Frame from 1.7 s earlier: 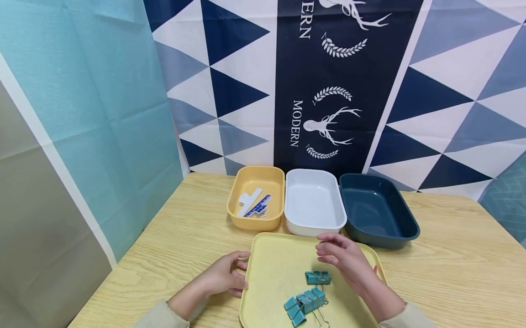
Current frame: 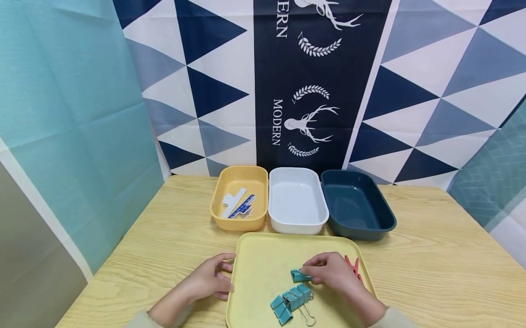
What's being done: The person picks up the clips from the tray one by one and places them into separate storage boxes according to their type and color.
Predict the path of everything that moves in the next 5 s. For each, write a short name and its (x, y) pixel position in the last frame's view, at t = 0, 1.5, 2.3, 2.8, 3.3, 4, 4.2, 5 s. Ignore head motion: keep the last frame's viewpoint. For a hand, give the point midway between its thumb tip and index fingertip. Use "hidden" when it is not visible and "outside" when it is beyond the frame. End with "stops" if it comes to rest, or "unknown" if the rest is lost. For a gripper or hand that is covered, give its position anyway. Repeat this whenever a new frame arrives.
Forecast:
teal binder clip: (301, 276) (301, 263) (306, 241) (309, 230) (308, 218) (305, 210) (303, 208) (296, 202)
right hand: (310, 270) (314, 253) (320, 231) (322, 222) (321, 211) (319, 203) (318, 200) (311, 196)

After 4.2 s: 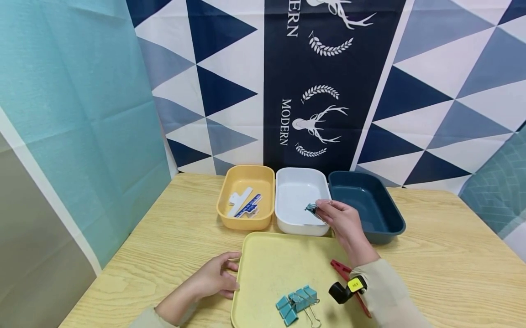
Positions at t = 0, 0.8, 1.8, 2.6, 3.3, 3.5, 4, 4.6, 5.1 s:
teal binder clip: (311, 209) (304, 202) (300, 194) (300, 195) (297, 211) stops
right hand: (326, 201) (318, 197) (314, 187) (313, 184) (311, 184) (317, 185) (320, 184) (323, 188) (326, 198)

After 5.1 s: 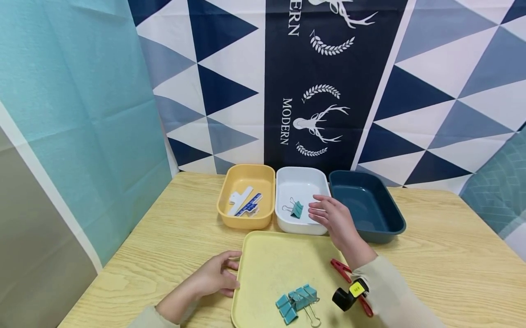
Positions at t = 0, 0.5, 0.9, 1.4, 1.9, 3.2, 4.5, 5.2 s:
teal binder clip: (303, 297) (303, 297) (303, 297) (303, 297) (303, 297) (302, 295) (310, 268) (311, 249)
right hand: (327, 198) (327, 212) (325, 225) (323, 241) (317, 264) (317, 295) (325, 271) (325, 249)

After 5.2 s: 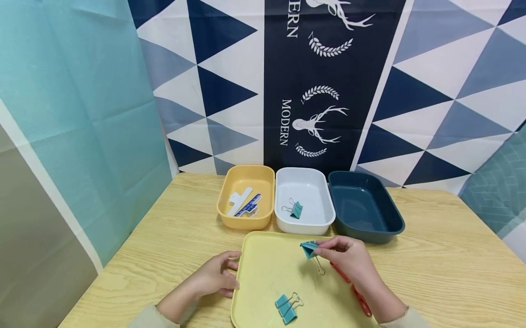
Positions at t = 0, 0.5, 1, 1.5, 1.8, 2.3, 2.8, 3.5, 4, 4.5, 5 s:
teal binder clip: (310, 249) (312, 234) (314, 220) (312, 210) (312, 207) (313, 202) (310, 200) (304, 218) stops
right hand: (324, 249) (327, 234) (330, 219) (328, 209) (326, 205) (328, 201) (324, 197) (317, 197) (324, 191) (324, 193) (321, 202)

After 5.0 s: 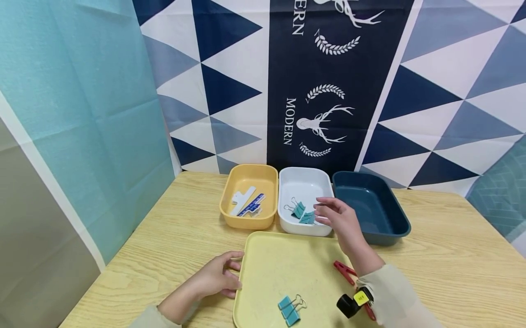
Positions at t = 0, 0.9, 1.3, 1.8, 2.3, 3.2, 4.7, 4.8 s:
right hand: (326, 203) (316, 230) (311, 252) (307, 276) (305, 294) (303, 309) (307, 298) (307, 298)

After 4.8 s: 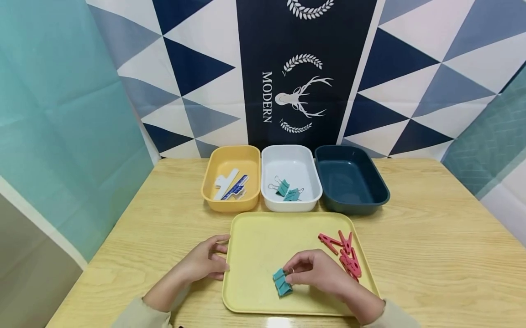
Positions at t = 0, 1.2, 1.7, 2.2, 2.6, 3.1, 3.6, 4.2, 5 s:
teal binder clip: (282, 282) (292, 243) (301, 219) (306, 203) (305, 196) (304, 188) (302, 188) (298, 181) (292, 176)
right hand: (293, 275) (308, 235) (317, 210) (322, 196) (322, 188) (321, 181) (319, 182) (315, 174) (308, 170)

